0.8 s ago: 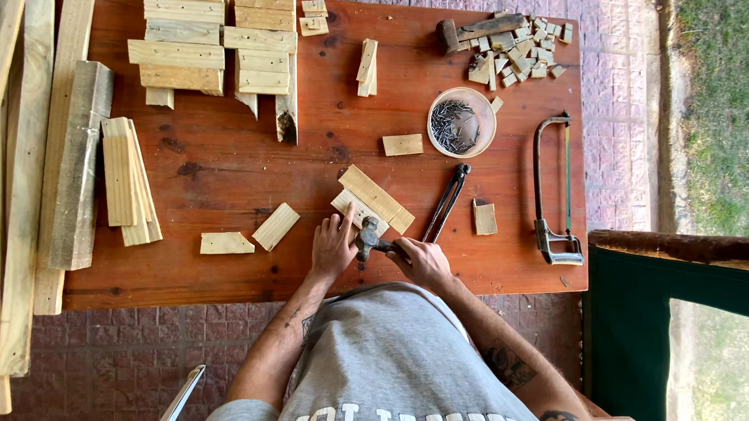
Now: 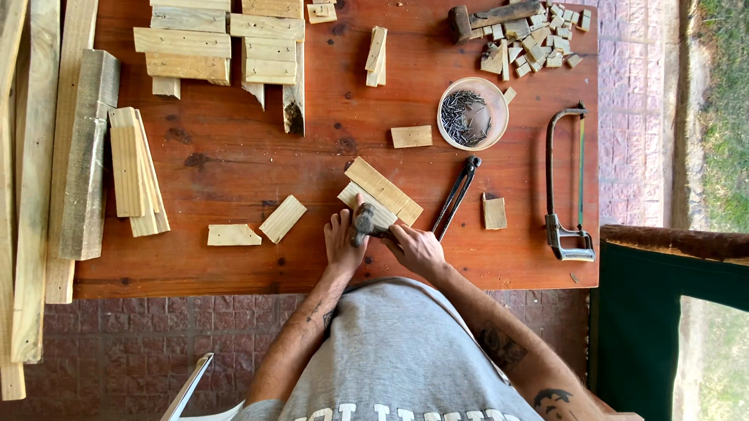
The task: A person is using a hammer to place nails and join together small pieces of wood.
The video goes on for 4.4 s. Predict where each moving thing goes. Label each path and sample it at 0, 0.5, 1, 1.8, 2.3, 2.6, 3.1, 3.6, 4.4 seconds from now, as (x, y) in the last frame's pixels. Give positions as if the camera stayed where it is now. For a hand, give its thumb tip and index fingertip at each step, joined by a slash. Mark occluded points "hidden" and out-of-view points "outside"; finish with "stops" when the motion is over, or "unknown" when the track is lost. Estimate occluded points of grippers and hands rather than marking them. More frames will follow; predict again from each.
ball-peen hammer: (382, 232) (383, 226) (380, 232) (384, 224) (387, 221) (385, 219) (386, 221) (400, 224) (431, 225)
short pale wooden slat: (367, 206) (368, 203) (369, 201) (372, 197) (375, 195) (376, 194) (380, 190) (382, 189) (354, 221)
longer tan wooden slat on a support piece: (384, 191) (384, 191) (384, 191) (384, 191) (384, 191) (384, 191) (397, 174) (399, 174) (365, 198)
left hand: (370, 239)/(359, 202) (371, 224)/(359, 195) (368, 224)/(360, 192) (375, 227)/(360, 211) (376, 224)/(359, 216) (375, 222)/(361, 217) (373, 221)/(364, 217) (371, 220)/(370, 188) (338, 212)/(333, 210)
right hand: (385, 243)/(390, 231) (387, 235)/(392, 227) (385, 244)/(389, 231) (387, 234)/(393, 224) (390, 231)/(395, 221) (387, 229)/(393, 220) (388, 230)/(394, 222) (402, 235)/(407, 224) (433, 234)/(435, 231)

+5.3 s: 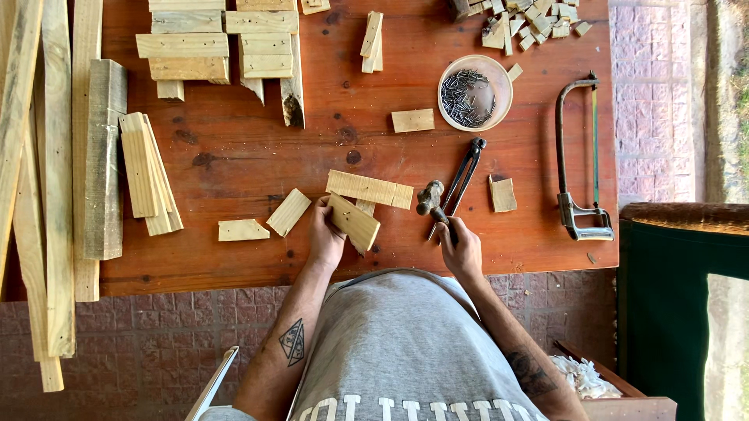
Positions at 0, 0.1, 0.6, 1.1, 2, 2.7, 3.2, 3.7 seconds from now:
ball-peen hammer: (440, 215) (441, 216) (437, 216) (438, 218) (433, 218) (486, 217) (524, 221) (525, 227)
short pale wooden slat: (352, 222) (352, 220) (362, 214) stops
left hand: (329, 206)/(332, 201) (327, 207)/(330, 202) (338, 215)/(332, 210) (350, 208)/(334, 199) (381, 217)/(339, 184) (384, 218)/(343, 183) (386, 220)/(343, 186) (385, 223)/(342, 189)
right hand: (442, 225)/(441, 223) (441, 224)/(441, 222) (440, 226)/(440, 224) (439, 227)/(440, 226) (436, 227)/(436, 226) (479, 224)/(492, 219) (516, 228)/(530, 229) (447, 216)/(463, 206)

